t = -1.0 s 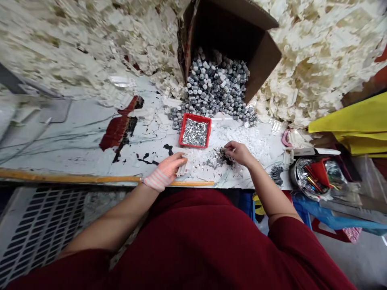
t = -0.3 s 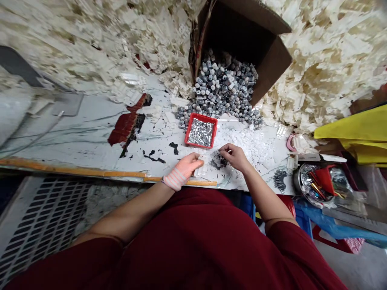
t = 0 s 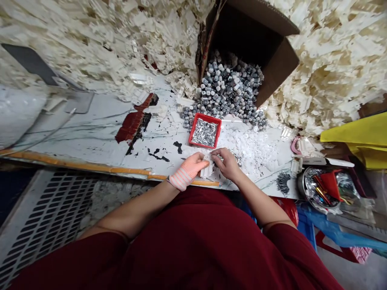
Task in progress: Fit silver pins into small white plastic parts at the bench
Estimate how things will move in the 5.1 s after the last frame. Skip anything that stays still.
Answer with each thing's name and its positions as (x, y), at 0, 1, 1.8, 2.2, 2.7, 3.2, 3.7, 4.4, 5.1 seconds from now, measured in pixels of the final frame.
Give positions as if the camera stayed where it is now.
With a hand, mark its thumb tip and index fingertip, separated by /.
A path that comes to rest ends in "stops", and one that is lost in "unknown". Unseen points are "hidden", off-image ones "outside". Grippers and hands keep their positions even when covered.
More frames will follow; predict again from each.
right hand: (213, 156)/(211, 156) (225, 155)/(222, 155) (211, 159)/(211, 160) (213, 161)/(212, 162) (222, 145)/(222, 148) (216, 155)/(218, 157) (221, 145)/(221, 147) (214, 154)/(216, 156) (216, 156)/(217, 157)

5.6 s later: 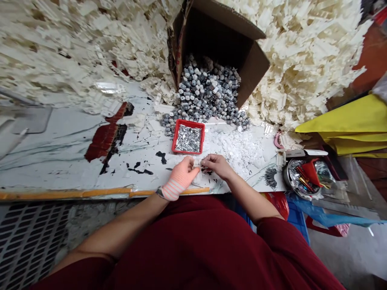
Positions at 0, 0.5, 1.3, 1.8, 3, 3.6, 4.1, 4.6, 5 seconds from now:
white plastic cover piece: hidden hidden hidden hidden hidden hidden (259, 118) (223, 155) (199, 172)
left hand: (200, 168)/(195, 167) (203, 169)/(198, 167) (202, 170)/(202, 165) (198, 169)/(195, 165) (197, 162)/(194, 159) (197, 160)/(193, 157) (198, 160)/(197, 156) (198, 164)/(197, 160) (196, 168)/(195, 167)
right hand: (202, 161)/(204, 164) (235, 141)/(233, 142) (200, 164)/(200, 157) (228, 117)/(226, 115) (212, 136)/(213, 133) (207, 154)/(206, 156) (260, 114)/(260, 113) (226, 147)/(227, 144) (197, 165)/(200, 160)

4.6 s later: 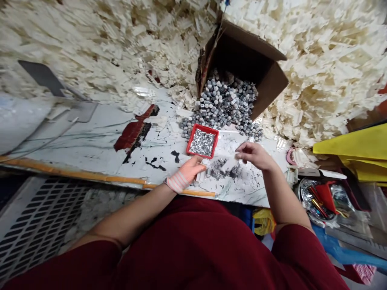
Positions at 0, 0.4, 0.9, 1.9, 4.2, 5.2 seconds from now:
white plastic housing: (201, 172) (200, 175) (202, 170) (193, 167) hidden hidden
white plastic cover piece: (232, 162) (207, 176) (203, 169) (195, 167) hidden hidden
left hand: (207, 168)/(206, 164) (205, 171)/(204, 170) (207, 169)/(206, 163) (196, 152)/(196, 154) unknown
right hand: (236, 155)/(237, 152) (206, 169)/(209, 165) (202, 164)/(204, 171) (187, 181)/(189, 165) (228, 165)/(224, 162) (210, 164)/(209, 165)

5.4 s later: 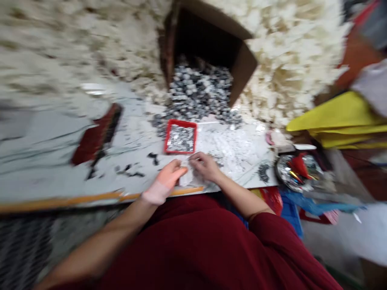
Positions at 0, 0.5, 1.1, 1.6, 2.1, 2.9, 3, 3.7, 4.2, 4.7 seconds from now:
white plastic housing: (186, 174) (183, 180) (179, 186) (176, 184) (181, 180) (187, 175) (188, 174) (186, 178) (186, 178) (190, 176)

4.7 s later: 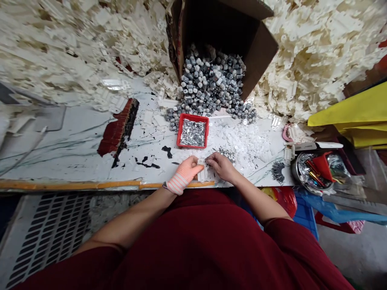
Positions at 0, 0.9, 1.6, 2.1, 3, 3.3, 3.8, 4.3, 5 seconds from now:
white plastic housing: (203, 170) (202, 167) (201, 161) (202, 166) (199, 166) (195, 154) (199, 159) (199, 160) (199, 167)
left hand: (206, 166)/(200, 165) (205, 161)/(200, 160) (204, 157)/(200, 154) (204, 160)/(199, 160) (203, 160)/(198, 159) (199, 151)/(194, 149) (202, 156)/(201, 152) (204, 155)/(204, 153) (205, 161)/(203, 156)
right hand: (208, 161)/(208, 162) (207, 155)/(207, 158) (206, 152)/(205, 153) (203, 155)/(204, 155) (231, 119)/(228, 116) (201, 149)/(199, 147) (236, 125)/(236, 126) (211, 142)/(212, 141) (201, 154)/(200, 151)

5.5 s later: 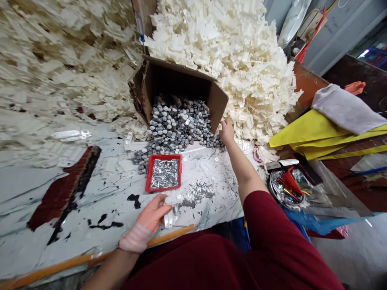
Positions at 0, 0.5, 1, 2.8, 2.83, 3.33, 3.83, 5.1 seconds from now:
white plastic housing: (171, 213) (173, 212) (167, 206) (162, 199) (161, 199) (153, 210) (107, 251) hidden
white plastic cover piece: hidden (229, 133) (179, 196) (164, 198) (163, 198) (155, 209) (110, 249) hidden
left hand: (174, 205)/(172, 202) (176, 206)/(175, 201) (167, 200)/(164, 197) (162, 200)/(162, 193) (161, 201)/(161, 194) (160, 213)/(158, 203) (118, 244)/(125, 231) (46, 150)/(45, 147)
right hand: (222, 130)/(219, 123) (226, 136)/(226, 134) (183, 195)/(186, 196) (161, 215)/(175, 207) (160, 214)/(174, 205) (152, 219)/(151, 208) (147, 223)/(141, 211) (213, 178)/(214, 176)

